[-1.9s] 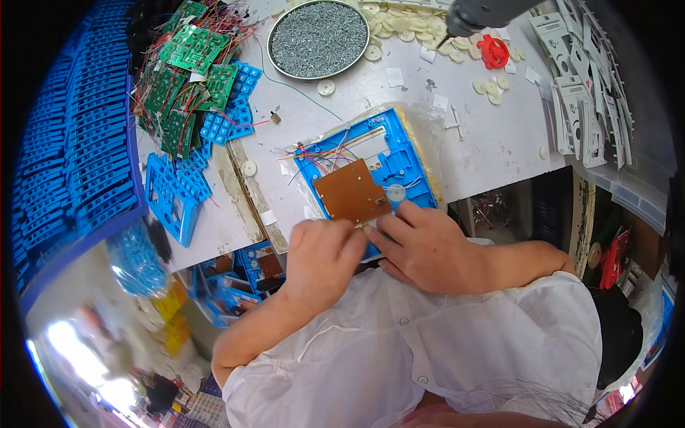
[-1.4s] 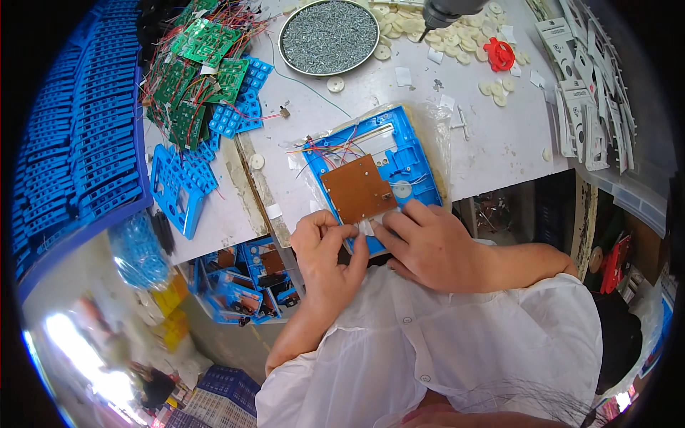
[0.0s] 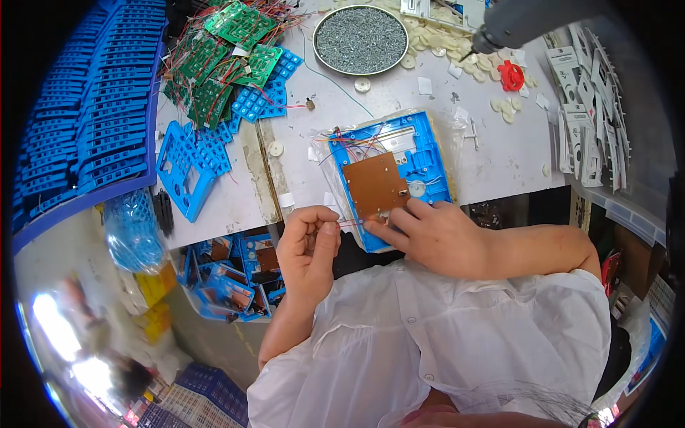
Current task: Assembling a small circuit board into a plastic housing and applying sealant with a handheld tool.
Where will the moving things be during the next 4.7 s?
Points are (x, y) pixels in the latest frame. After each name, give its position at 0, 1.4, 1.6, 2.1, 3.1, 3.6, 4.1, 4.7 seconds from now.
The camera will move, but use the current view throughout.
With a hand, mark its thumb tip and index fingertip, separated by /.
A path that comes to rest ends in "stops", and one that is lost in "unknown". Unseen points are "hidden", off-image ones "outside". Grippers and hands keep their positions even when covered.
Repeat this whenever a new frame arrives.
left hand: (330, 223)/(331, 214) (329, 246)/(334, 226) (356, 254)/(365, 225) (419, 239)/(424, 228) (416, 246)/(429, 216) (413, 246)/(431, 215) (406, 245)/(428, 224) (401, 246)/(433, 227)
right hand: (408, 252)/(375, 220) (419, 251)/(387, 226) (415, 251)/(387, 229) (432, 247)/(419, 233) (436, 254)/(444, 240) (452, 233)/(456, 225) (450, 229)/(453, 223) (442, 232)/(450, 220)

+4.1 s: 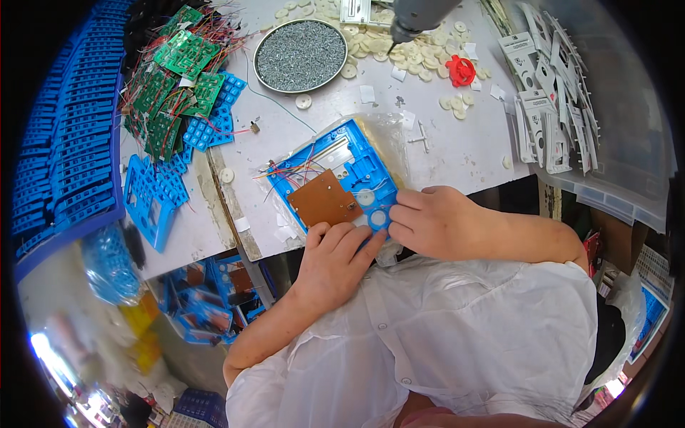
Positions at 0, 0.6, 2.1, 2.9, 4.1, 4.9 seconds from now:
left hand: (365, 256)/(383, 234) (360, 257)/(389, 236) (364, 259)/(393, 235) (317, 207)/(315, 191) (316, 223)/(324, 183) (287, 154)/(278, 149)
right hand: (407, 236)/(408, 230) (400, 240)/(405, 227) (407, 225)/(409, 209) (318, 163)/(315, 153) (338, 179)/(328, 171) (336, 161)/(336, 154)

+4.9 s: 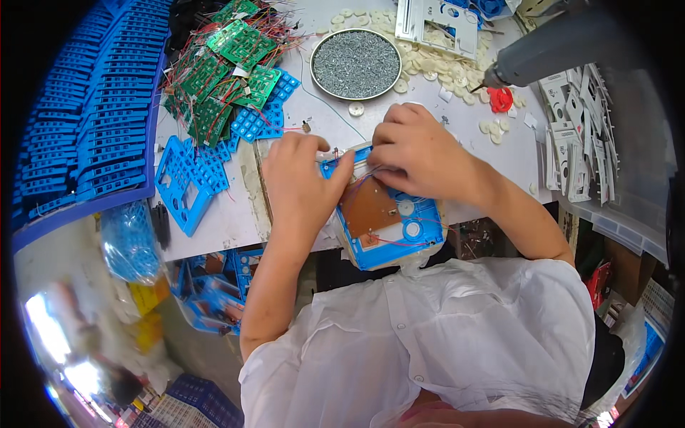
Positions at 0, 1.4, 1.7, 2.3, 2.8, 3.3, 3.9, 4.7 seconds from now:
left hand: (335, 157)/(328, 151) (364, 189)/(363, 185) (360, 175)/(359, 171) (364, 175)/(362, 172) (364, 173)/(363, 171) (365, 174)/(364, 171) (369, 176)/(369, 171) (369, 188)/(376, 178)
right hand: (383, 170)/(383, 163) (386, 141)/(389, 138) (407, 190)/(410, 184) (405, 208)/(405, 201) (407, 200)/(407, 194) (401, 180)/(402, 175) (418, 203)/(402, 186) (435, 189)/(430, 174)

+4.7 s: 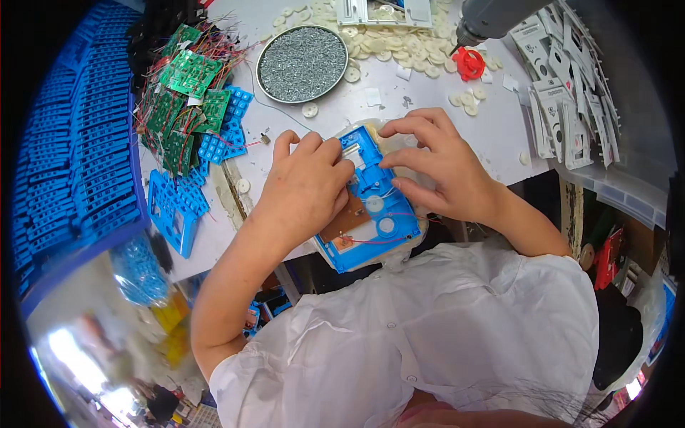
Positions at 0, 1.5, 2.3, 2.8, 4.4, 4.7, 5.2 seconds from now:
left hand: (336, 188)/(340, 177) (342, 174)/(334, 171) (335, 172)/(332, 166) (334, 207)/(342, 182) (270, 219)/(266, 213) (307, 222)/(306, 215) (311, 189)/(305, 180)
right hand: (402, 180)/(391, 165) (382, 203)/(365, 191) (372, 201)/(354, 179) (383, 206)/(354, 180) (407, 188)/(388, 177) (401, 192)/(382, 181) (376, 182)/(359, 168)

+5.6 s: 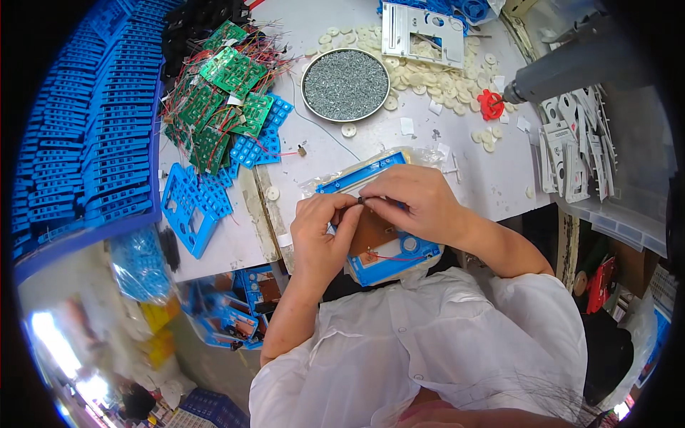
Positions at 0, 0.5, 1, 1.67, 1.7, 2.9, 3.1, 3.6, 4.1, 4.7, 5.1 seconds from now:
black plastic holder: hidden hidden hidden hidden hidden outside (567, 96) (392, 213) (387, 215) (380, 220) (379, 222)
left hand: (356, 210)/(352, 205) (357, 213)/(357, 208) (357, 216)/(358, 210) (361, 224)/(357, 216) (362, 225)/(358, 217) (358, 220)/(355, 216) (358, 220)/(356, 215) (352, 221)/(350, 214) (360, 219)/(362, 213) (347, 226)/(352, 218) (349, 230)/(349, 224)
right hand: (372, 203)/(364, 190) (406, 216)/(374, 183) (453, 170)/(432, 137) outside outside outside (575, 107)/(579, 92) (409, 224)/(406, 193) (403, 231)/(386, 197) (396, 234)/(379, 203) (395, 237)/(386, 206)

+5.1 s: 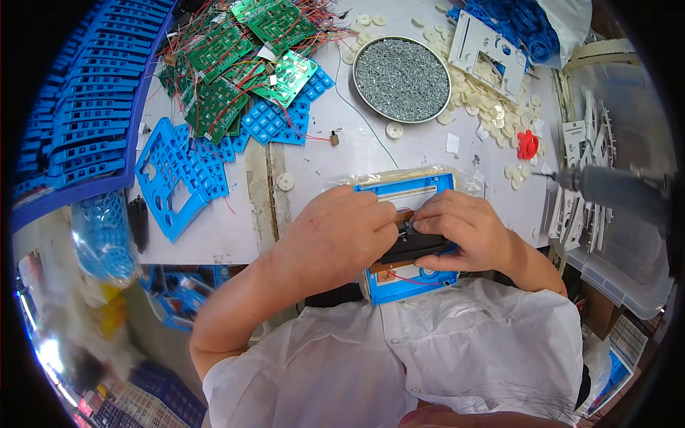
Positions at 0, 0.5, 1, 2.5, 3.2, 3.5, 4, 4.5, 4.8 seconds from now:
black plastic holder: (412, 243) (412, 240) (408, 243) (400, 245) (396, 249) (400, 244) (398, 234) (401, 235) (409, 231)
left hand: (376, 246)/(380, 239) (378, 242)/(382, 235) (378, 242)/(380, 236) (382, 243)/(372, 242) (381, 239)/(378, 230) (385, 180)/(381, 170) (398, 103)/(393, 91) (375, 231)/(381, 222) (374, 228)/(383, 222)
right hand: (420, 259)/(424, 228) (417, 259)/(421, 225) (416, 261)/(403, 233) (407, 269)/(408, 243) (415, 263)/(405, 225) (418, 259)/(411, 216) (421, 253)/(414, 220) (419, 251)/(411, 221) (424, 250)/(417, 217)

